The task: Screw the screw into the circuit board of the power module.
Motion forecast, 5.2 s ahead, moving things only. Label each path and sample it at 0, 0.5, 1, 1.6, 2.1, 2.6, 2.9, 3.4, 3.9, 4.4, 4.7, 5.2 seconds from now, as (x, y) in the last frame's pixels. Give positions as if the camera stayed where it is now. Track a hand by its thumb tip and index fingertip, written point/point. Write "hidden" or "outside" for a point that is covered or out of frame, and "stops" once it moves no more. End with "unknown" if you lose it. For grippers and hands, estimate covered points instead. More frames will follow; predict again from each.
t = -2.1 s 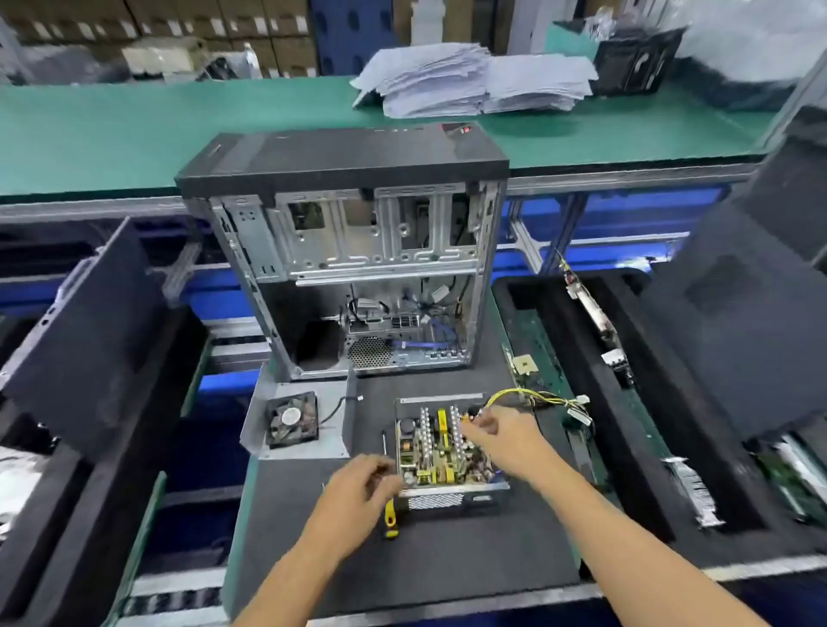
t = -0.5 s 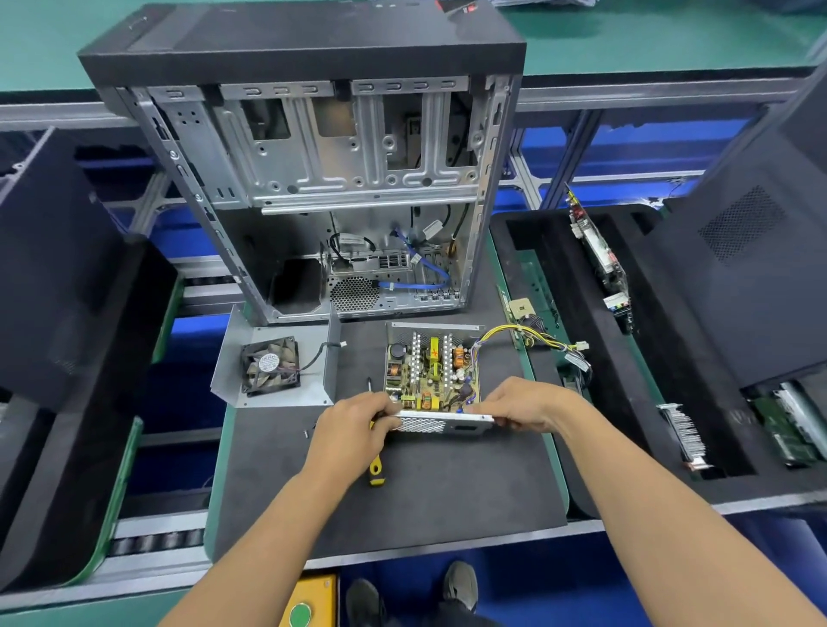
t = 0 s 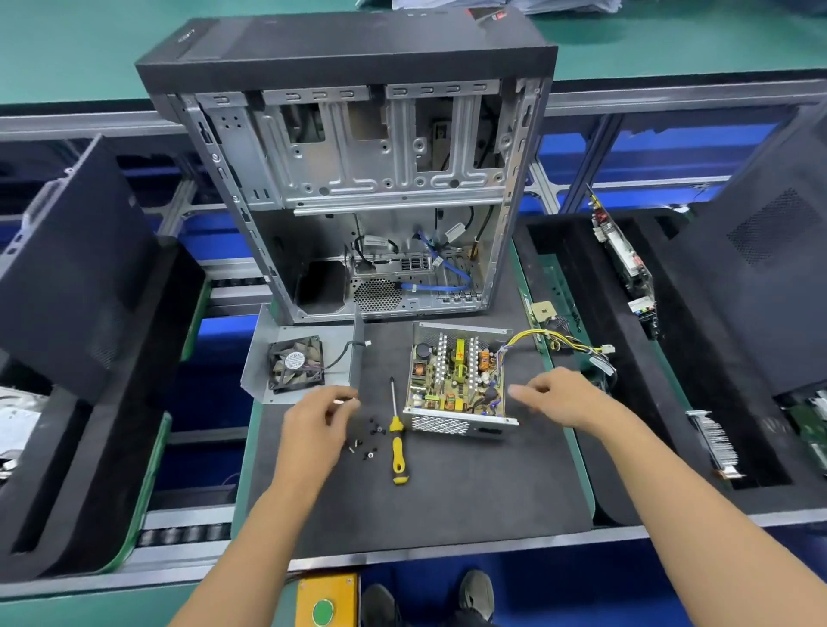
yellow and black screwdriver: (397, 440) (397, 440) (397, 440) (397, 440) (397, 440) (369, 420) (356, 426) (447, 365) (491, 345) (484, 339) (472, 339) (468, 331)
handful of small black screws: (368, 441) (368, 441) (305, 439) (309, 435) (310, 434) (307, 438) (305, 440) hidden hidden hidden hidden hidden
left hand: (353, 407)/(359, 402) (343, 449)/(348, 442) (333, 453)/(338, 445) (327, 427)/(337, 429) (329, 418)/(359, 425) (340, 434)/(348, 427) (328, 420)/(351, 424) (370, 409)/(380, 405) (404, 384)/(408, 377) (400, 376)/(401, 369) stops
right hand: (505, 384)/(527, 411) (391, 494)/(374, 469) (380, 418)/(368, 402) (379, 422)/(366, 404) (383, 425)/(355, 411) (386, 454)/(395, 422) (399, 446)/(396, 418) (491, 355)/(488, 358) (511, 328)/(503, 349) (509, 326)/(497, 347) (504, 329)/(493, 350) (500, 325)/(491, 346)

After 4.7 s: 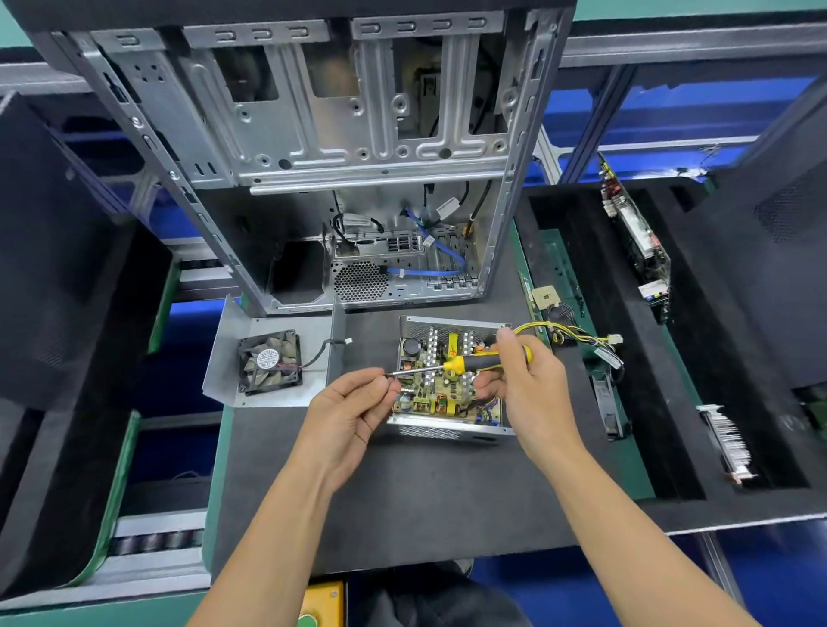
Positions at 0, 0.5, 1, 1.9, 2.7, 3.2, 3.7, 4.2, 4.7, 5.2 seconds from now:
yellow and black screwdriver: (465, 363) (463, 359) (475, 347) (515, 354) (555, 377) (536, 370) (529, 374) (531, 376) (521, 381) (519, 381)
small black screw: (390, 375) (387, 369) (402, 375) (441, 374) (495, 416) (483, 409) (482, 413) (484, 415) hidden hidden
left hand: (382, 387)/(381, 376) (379, 380)/(381, 369) (400, 383)/(397, 373) (388, 368)/(394, 372) (488, 450)/(476, 446) (492, 455)/(478, 436) (476, 455)/(474, 439) (472, 455)/(474, 444) (476, 454)/(486, 434) (474, 453)/(471, 439)
right hand: (502, 330)/(489, 352) (498, 326)/(488, 348) (469, 335)/(477, 339) (512, 338)/(505, 346) (539, 370)/(553, 365) (517, 368)/(534, 360) (512, 373)/(526, 363) (513, 373)/(525, 365) (500, 383)/(518, 378) (499, 383)/(516, 378)

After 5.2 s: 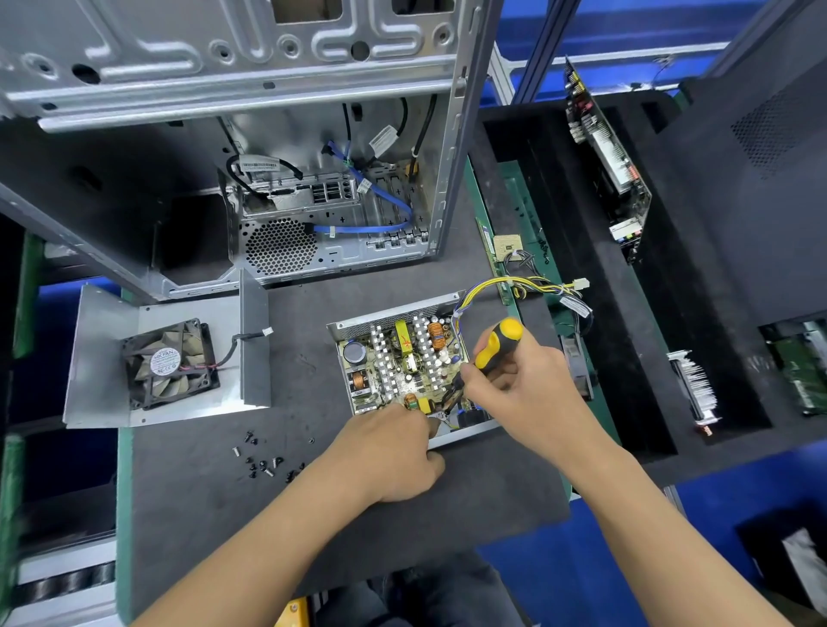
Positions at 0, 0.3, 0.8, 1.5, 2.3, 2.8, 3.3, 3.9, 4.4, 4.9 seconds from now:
yellow and black screwdriver: (485, 361) (483, 361) (486, 359) (481, 365) (482, 363) (482, 364) (478, 364) (475, 368) (479, 386) (472, 398)
left hand: (437, 445)/(433, 424) (437, 446)/(432, 423) (436, 447)/(427, 431) (436, 449)/(439, 420) (435, 445)/(448, 410) (438, 446)/(439, 433) (440, 447)/(441, 419) (441, 444)/(451, 406) (440, 443)/(446, 414) (440, 445)/(449, 415)
right hand: (461, 368)/(482, 361) (462, 370)/(481, 363) (463, 369)/(482, 361) (460, 374)/(478, 365) (461, 374)/(480, 365) (463, 374)/(481, 365) (459, 376)/(478, 366) (454, 380)/(475, 371) (448, 401)/(477, 379) (463, 403)/(477, 392)

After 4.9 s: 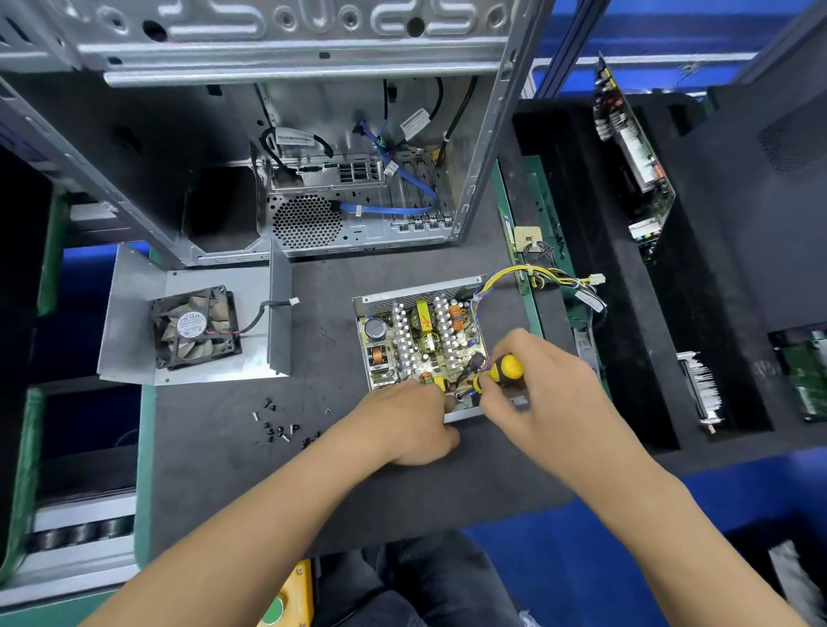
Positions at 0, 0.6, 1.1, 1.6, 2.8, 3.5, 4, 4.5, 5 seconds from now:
yellow and black screwdriver: (492, 375) (490, 374) (474, 377) (470, 376) (485, 382) (476, 380) (471, 375) (481, 379) (485, 374)
left hand: (452, 423)/(461, 397) (451, 420)/(459, 391) (449, 421)/(446, 405) (449, 421)/(438, 421) (450, 422)/(429, 426) (358, 377)/(386, 368) (329, 401)/(337, 405) (345, 415)/(354, 403) (343, 414)/(348, 401)
right hand: (483, 380)/(498, 369) (490, 372)/(490, 364) (486, 378)/(489, 375) (500, 371)/(490, 371) (490, 378)/(495, 360) (504, 381)/(496, 383) (509, 385)/(490, 391) (510, 379)/(500, 379) (469, 361)/(489, 380)

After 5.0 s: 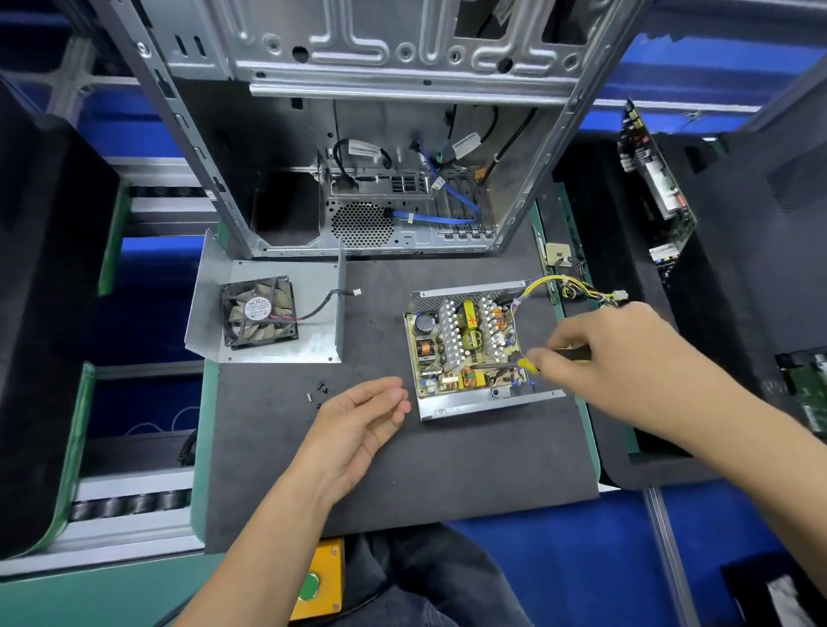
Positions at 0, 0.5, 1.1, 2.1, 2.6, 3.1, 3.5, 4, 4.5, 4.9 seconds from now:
yellow and black screwdriver: (540, 361) (480, 387) (475, 390) (488, 361) (472, 370) (450, 377) (443, 383) hidden hidden hidden
handful of small black screws: hidden hidden hidden (363, 419) (387, 425) (388, 424) (388, 424) hidden hidden hidden
small black screw: hidden (400, 382) (399, 384) (420, 391) (423, 390) hidden hidden hidden hidden hidden
left hand: (398, 396)/(402, 386) (393, 391)/(397, 377) (396, 394)/(400, 378) (387, 404)/(394, 403) (421, 410)/(420, 407) (421, 410)/(423, 410) (422, 410)/(428, 413) (420, 408)/(424, 411) (431, 413)/(435, 416) (464, 426)/(466, 428)
right hand: (528, 348)/(542, 367) (484, 381)/(476, 392) (477, 384)/(473, 385) (480, 353)/(499, 355) (453, 379)/(470, 364) (431, 388)/(448, 374) (434, 380)/(443, 380) (441, 373)/(438, 350) (466, 372)/(447, 359) (494, 380)/(473, 369)

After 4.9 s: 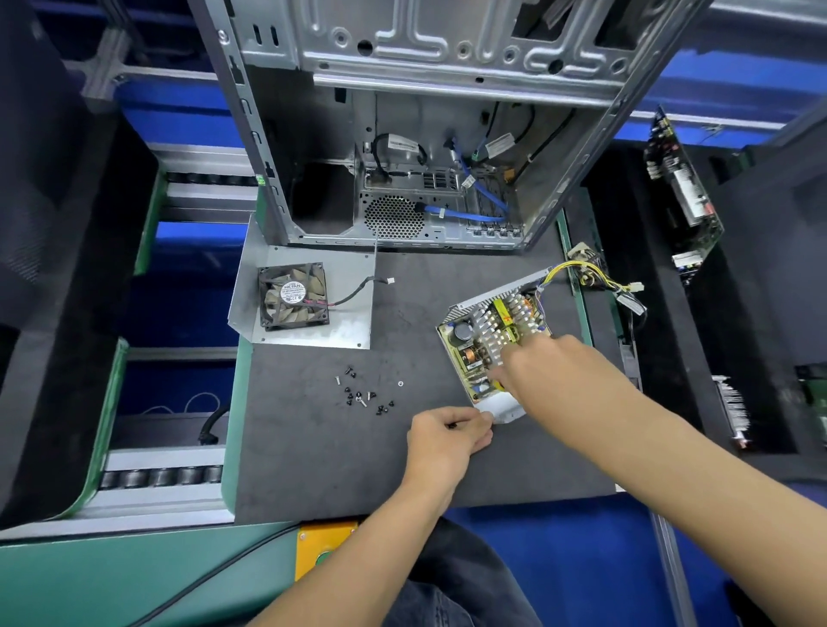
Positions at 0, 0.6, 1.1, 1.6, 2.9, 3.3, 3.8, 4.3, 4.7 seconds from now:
left hand: (487, 416)/(488, 418) (437, 388)/(448, 401) (432, 383)/(442, 390) (432, 381)/(442, 387) (417, 362)/(432, 361) (419, 364)/(432, 362) (422, 363)/(434, 363) stops
right hand: (522, 370)/(501, 359) (515, 380)/(504, 364) (532, 378)/(508, 370) (525, 383)/(508, 367) (528, 359)/(518, 352) (527, 360)/(517, 352) (528, 362)/(518, 354) (527, 364)/(517, 352) (513, 357)/(527, 351)

